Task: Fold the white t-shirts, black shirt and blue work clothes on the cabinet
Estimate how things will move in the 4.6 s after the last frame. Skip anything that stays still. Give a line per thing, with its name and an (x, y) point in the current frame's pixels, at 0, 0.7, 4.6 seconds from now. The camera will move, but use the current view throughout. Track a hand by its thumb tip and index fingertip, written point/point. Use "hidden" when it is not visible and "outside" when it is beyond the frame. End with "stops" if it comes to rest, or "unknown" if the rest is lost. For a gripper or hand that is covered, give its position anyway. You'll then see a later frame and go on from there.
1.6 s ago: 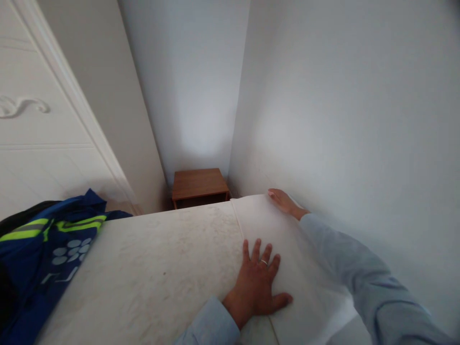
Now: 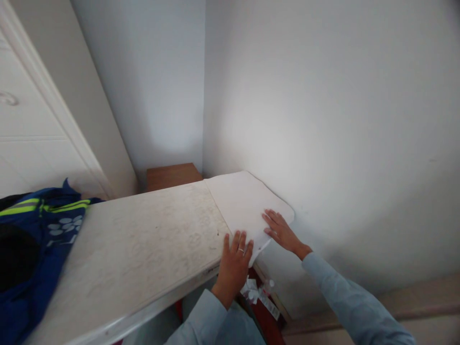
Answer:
black shirt: (17, 255) (17, 255) outside
left hand: (252, 262)/(252, 242) (248, 264)/(243, 257) outside
right hand: (266, 229)/(261, 215) (268, 242)/(266, 245) outside

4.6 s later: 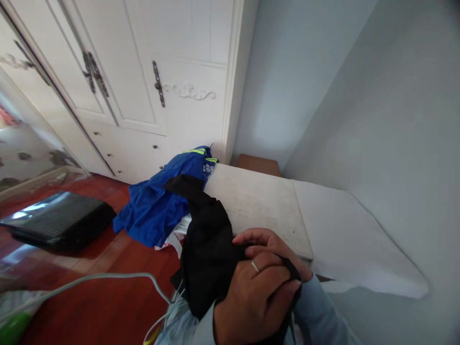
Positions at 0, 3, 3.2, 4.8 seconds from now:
black shirt: (208, 251) (293, 237) (290, 253) (284, 253)
left hand: (291, 284)/(297, 281) (249, 196)/(247, 181) (273, 176)/(286, 167) (270, 239)/(267, 239)
right hand: (245, 247)/(236, 242) (315, 186)/(311, 183) (313, 198)/(314, 189) (361, 180)/(357, 168)

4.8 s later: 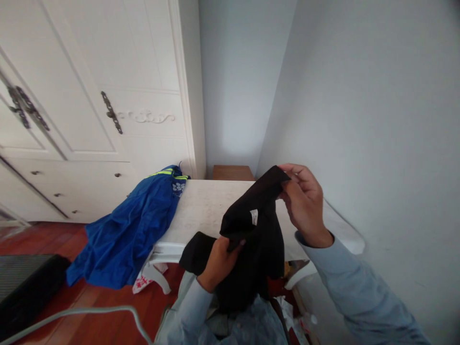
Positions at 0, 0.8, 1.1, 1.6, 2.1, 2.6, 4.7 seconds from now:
black shirt: (250, 251) (223, 248) (221, 236) (234, 229) (232, 211) (232, 227) (234, 234)
left hand: (240, 243)/(238, 243) (205, 201)/(211, 207) (165, 179)/(174, 178) (157, 164)/(152, 163) (180, 146)/(183, 144) (197, 178)/(189, 183) unknown

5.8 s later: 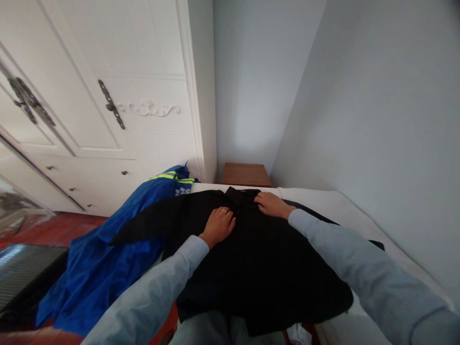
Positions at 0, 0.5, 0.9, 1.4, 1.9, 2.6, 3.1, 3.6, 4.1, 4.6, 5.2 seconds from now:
left hand: (234, 218)/(233, 216) (229, 183)/(226, 188) (226, 190)/(225, 192) (220, 187)/(217, 190) (239, 202)/(237, 191) (231, 198)/(228, 187) (231, 197)/(227, 187) (230, 196)/(228, 185) (271, 225)/(268, 210) (271, 228)/(267, 211) (265, 217)/(263, 209)
right hand: (260, 204)/(255, 203) (257, 192)/(253, 186) (255, 191)/(255, 188) (256, 187)/(256, 184) (256, 195)/(258, 187) (262, 202)/(264, 191) (304, 222)/(303, 210) (361, 247)/(350, 236) (375, 221)/(358, 216) unknown

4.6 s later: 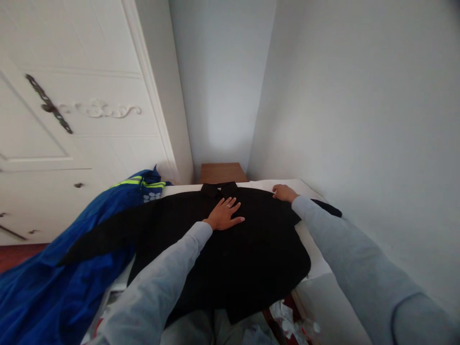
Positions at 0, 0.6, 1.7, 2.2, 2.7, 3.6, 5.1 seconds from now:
black shirt: (226, 251) (227, 252) (212, 257) (208, 259) (210, 261) (219, 257) (204, 257)
left hand: (244, 219)/(241, 204) (237, 209)/(236, 203) (86, 191)/(92, 196) (98, 188)/(93, 193) (157, 190)/(160, 177) (152, 247)/(155, 231) (133, 252)/(144, 239)

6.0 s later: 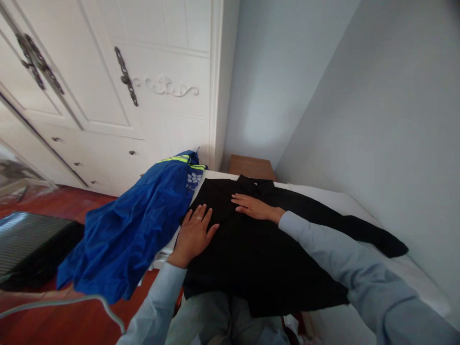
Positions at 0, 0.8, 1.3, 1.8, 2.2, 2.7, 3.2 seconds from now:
left hand: (216, 225)/(213, 210) (220, 222)/(214, 205) (287, 217)/(278, 202) unknown
right hand: (235, 211)/(229, 204) (276, 226)/(269, 212) (378, 239)/(379, 242) (375, 220)/(379, 223) (381, 222)/(390, 217) (365, 234)/(364, 216) (372, 202)/(375, 208)

